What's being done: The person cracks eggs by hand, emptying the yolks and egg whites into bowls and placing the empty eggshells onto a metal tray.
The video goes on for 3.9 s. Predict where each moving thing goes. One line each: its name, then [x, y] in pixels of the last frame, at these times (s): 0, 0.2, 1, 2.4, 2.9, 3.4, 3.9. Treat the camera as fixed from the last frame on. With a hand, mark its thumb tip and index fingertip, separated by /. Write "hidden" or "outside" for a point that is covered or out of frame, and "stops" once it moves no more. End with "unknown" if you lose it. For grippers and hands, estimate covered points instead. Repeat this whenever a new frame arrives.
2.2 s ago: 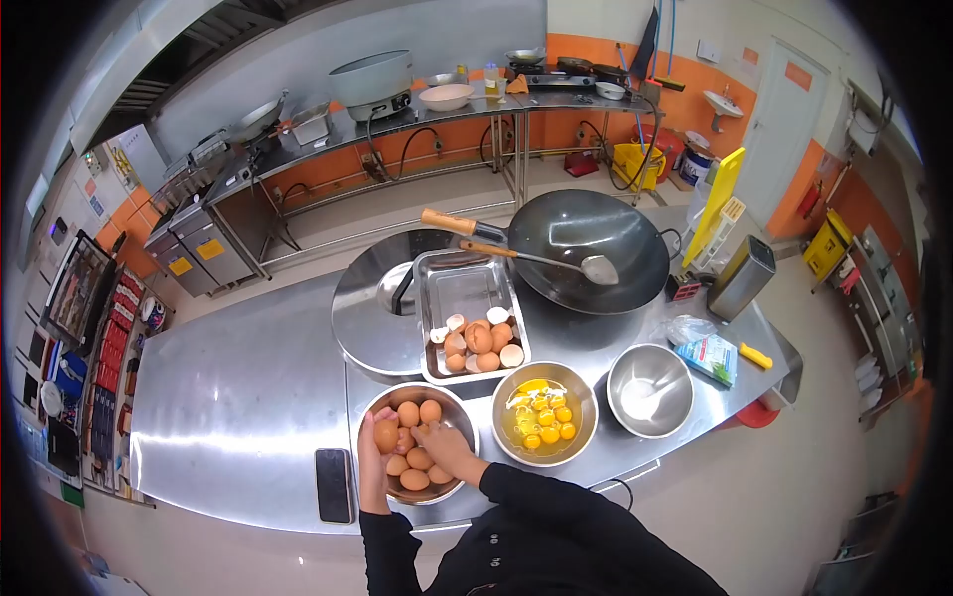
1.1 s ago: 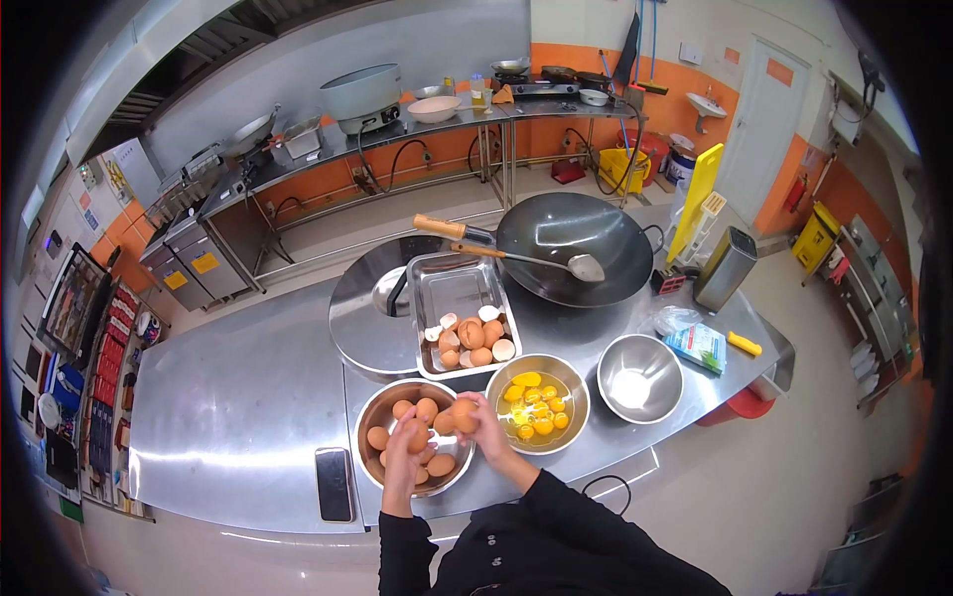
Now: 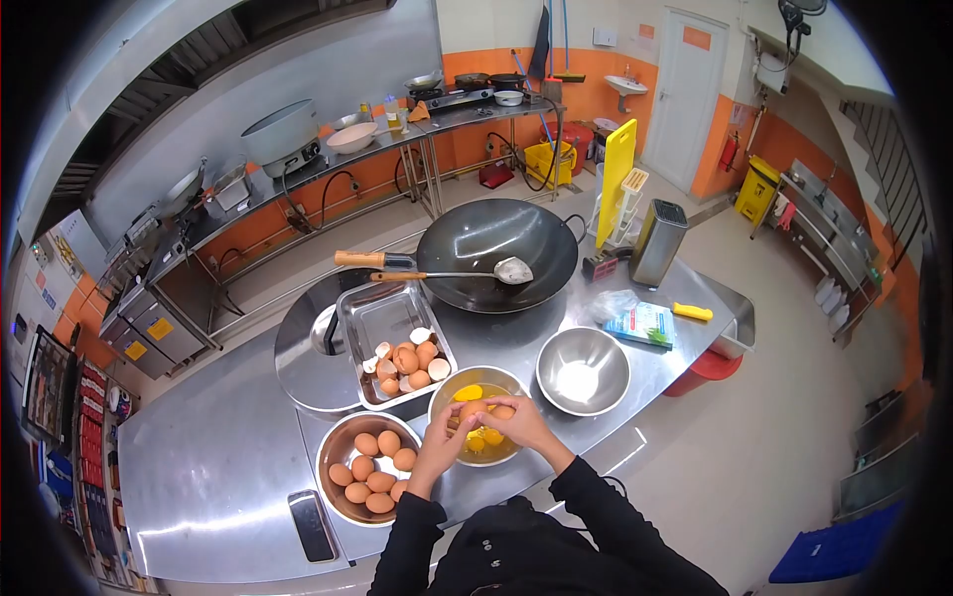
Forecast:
brown egg: [472, 411] [474, 413] [475, 411] [475, 403] [470, 400] [457, 402] [374, 371]
brown egg: [503, 411] [503, 413] [496, 416] [507, 411] [507, 412] [491, 409] [401, 379]
left hand: [472, 419]/[464, 404] [472, 423]/[467, 406] [473, 420]/[466, 397] [469, 420]/[474, 388] [464, 418]/[468, 374] [459, 418]/[450, 381] [366, 414]/[345, 387]
right hand: [477, 417]/[484, 404] [478, 419]/[486, 407] [475, 422]/[485, 402] [492, 417]/[487, 394] [491, 417]/[487, 395] [472, 413]/[477, 398] [384, 383]/[394, 364]

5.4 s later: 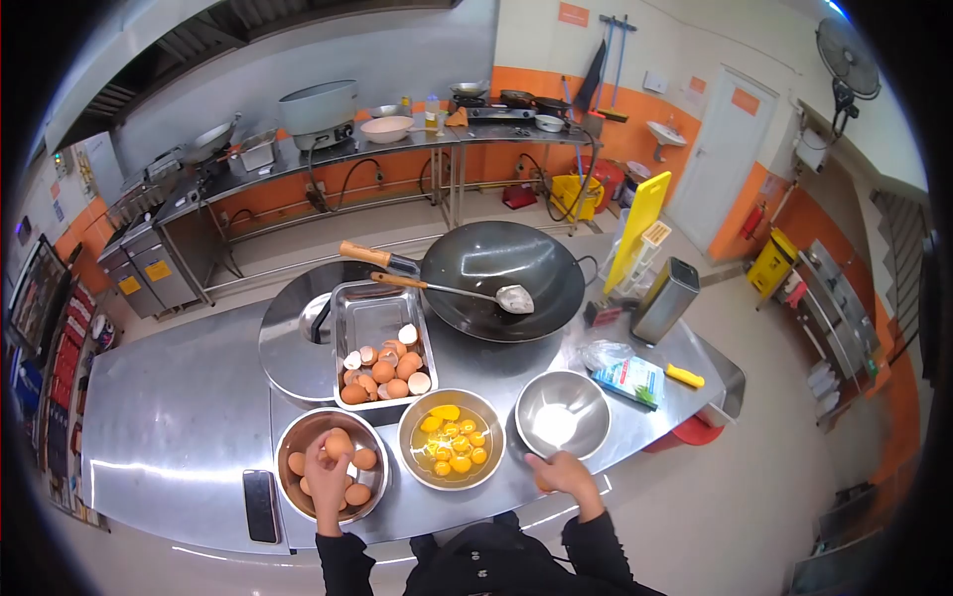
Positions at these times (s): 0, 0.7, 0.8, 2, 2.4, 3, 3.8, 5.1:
steel bowl with many egg yolks: [451, 438] [454, 437] [454, 437] [523, 395] stops
wider shiny steel mixing bowl: [563, 416] [568, 416] [572, 415] [639, 411] [578, 452] [446, 458] [436, 455] [436, 455]
brown egg: [543, 483] [603, 457] [608, 459] [672, 459] [642, 475] [495, 501] [464, 470] [449, 445]
brown egg: [338, 444] hidden hidden hidden hidden [360, 478] [397, 464] [399, 460]
left hand: [345, 454]/[333, 434] [416, 470]/[405, 466] [416, 469]/[404, 466] [491, 425]/[487, 425] [475, 414]/[472, 417] [345, 470]/[351, 459] [385, 454]/[407, 444] [422, 451]/[419, 440]
right hand: [525, 461]/[544, 490] [593, 439]/[590, 451] [598, 440]/[594, 451] [666, 435]/[657, 437] [623, 458]/[614, 463] [483, 480]/[478, 492] [461, 465]/[457, 455] [461, 429]/[439, 431]

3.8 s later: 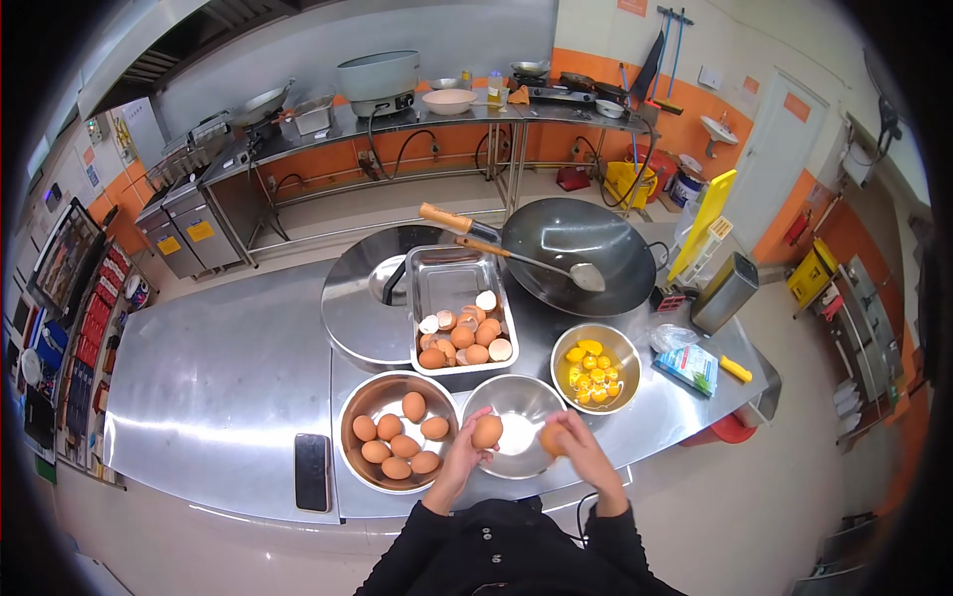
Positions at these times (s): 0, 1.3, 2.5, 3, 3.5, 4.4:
brown egg: [552, 438] [536, 413] [516, 425] [517, 421] [529, 413] [506, 369]
left hand: [472, 420]/[491, 411] [512, 417]/[505, 407] [515, 436]/[504, 418] [517, 433]/[505, 411] [503, 435]/[500, 412] [476, 369]/[460, 367]
right hand: [551, 433]/[546, 423] [550, 397]/[526, 399] [515, 436]/[515, 414] [519, 432]/[519, 405] [540, 426]/[530, 402] [508, 366]/[510, 362]

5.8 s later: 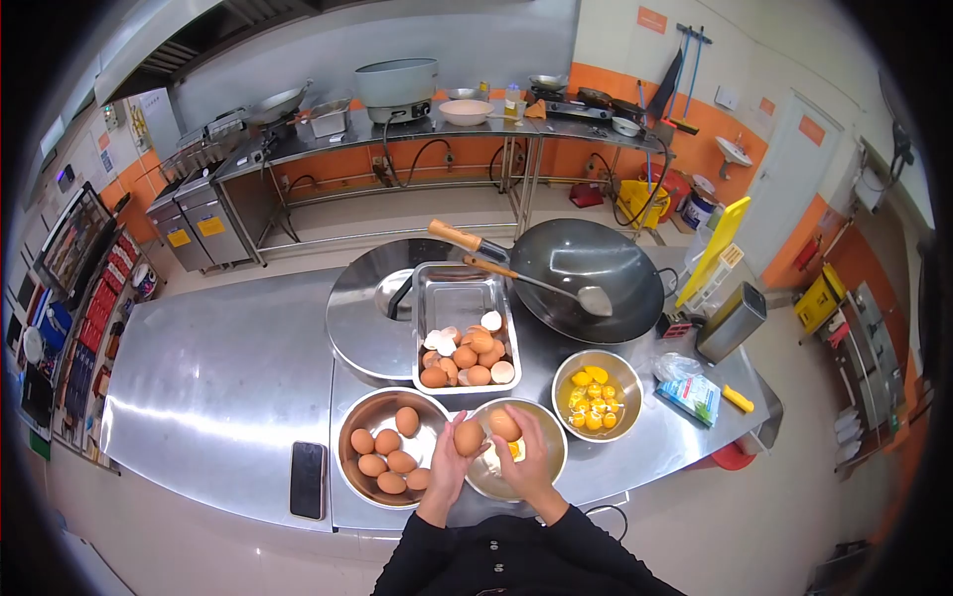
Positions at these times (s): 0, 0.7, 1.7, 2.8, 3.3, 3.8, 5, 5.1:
brown egg: [468, 438] [478, 439] [490, 450] [487, 451] [492, 451] [491, 452] [484, 449] [484, 448]
brown egg: [503, 425] [526, 430] [517, 441] stops
left hand: [443, 422]/[468, 412] [501, 434]/[497, 421] [514, 451]/[504, 431] [511, 450]/[500, 437] [513, 452]/[500, 434] [512, 454]/[500, 436] [505, 444]/[498, 439] [504, 443]/[497, 439]
right hand: [490, 441]/[503, 411] [538, 421]/[517, 421] [513, 454]/[517, 430] stops

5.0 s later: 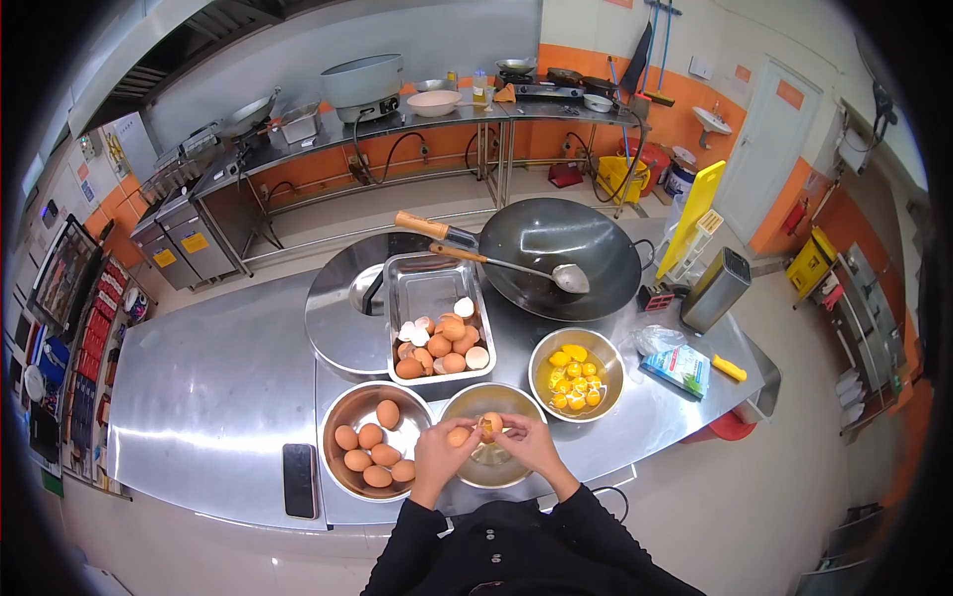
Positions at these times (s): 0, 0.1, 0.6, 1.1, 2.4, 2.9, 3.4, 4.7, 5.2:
brown egg: [459, 437] [459, 435] [455, 434] [452, 434] [443, 435] [441, 433] [433, 407] [374, 379] [364, 430]
brown egg: [490, 426] [490, 426] [489, 428] [494, 436] [509, 418] [503, 409] [501, 422] hidden hidden
brown egg: [387, 414] [387, 414] [387, 414] [387, 414] [387, 414] [387, 414] [387, 414] [393, 420] [371, 426]
left hand: [479, 430]/[472, 425] [478, 429]/[472, 425] [475, 427]/[467, 425] [471, 426]/[465, 425] [461, 427]/[455, 426] [459, 424]/[452, 424] [451, 400]/[444, 401] [356, 356]/[374, 355] [338, 416]/[362, 404]
right hand: [492, 434]/[495, 416] [492, 434]/[494, 417] [492, 433]/[494, 420] [498, 433]/[497, 426] [505, 433]/[505, 406] [503, 425]/[498, 397] [496, 409]/[509, 415] [390, 431]/[384, 409] [375, 438]/[360, 415]

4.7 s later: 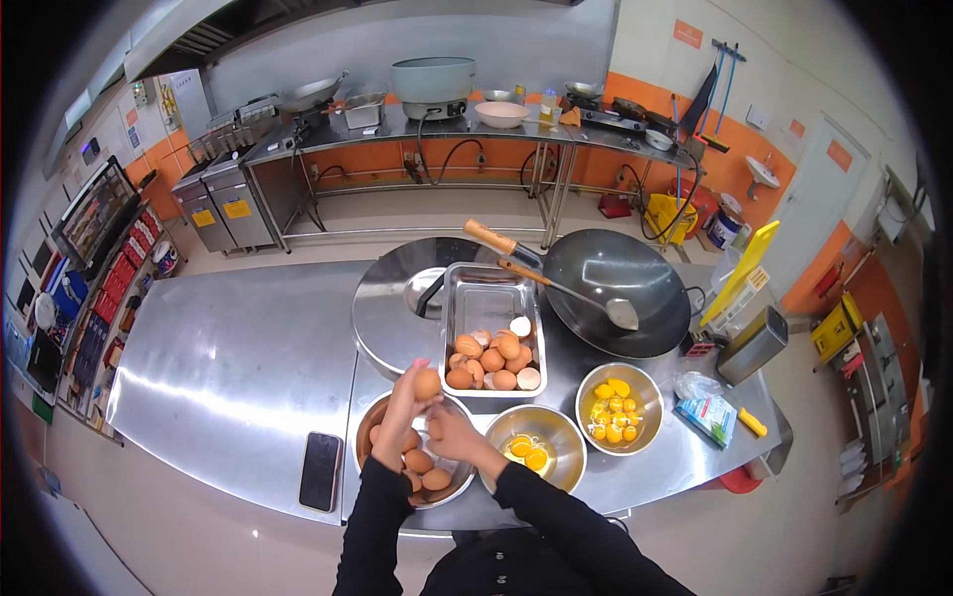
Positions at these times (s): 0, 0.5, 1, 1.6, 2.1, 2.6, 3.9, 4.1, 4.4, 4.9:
brown egg: [427, 384] [409, 435] [407, 440] [442, 448] [489, 456] [506, 461] [505, 455] [505, 451] [487, 430] hidden
brown egg: [435, 428] [424, 433] [423, 436] [477, 437] [521, 450] [532, 453] [526, 445] [527, 437] [501, 416] [495, 338]
left hand: [414, 359]/[429, 360] [386, 417]/[409, 407] [385, 424]/[409, 415] [474, 448]/[465, 426] [517, 463]/[507, 442] [529, 466]/[520, 439] [516, 459]/[528, 430] [518, 451]/[528, 422] [510, 432]/[495, 408] [489, 340]/[465, 333]
right hand: [431, 439]/[428, 415] [426, 446]/[416, 421] [425, 451]/[416, 424] [481, 439]/[467, 428] [517, 464]/[518, 438] [535, 466]/[539, 439] [565, 457]/[556, 434] [575, 448]/[573, 423] [547, 454]/[558, 439] [514, 349]/[528, 344]

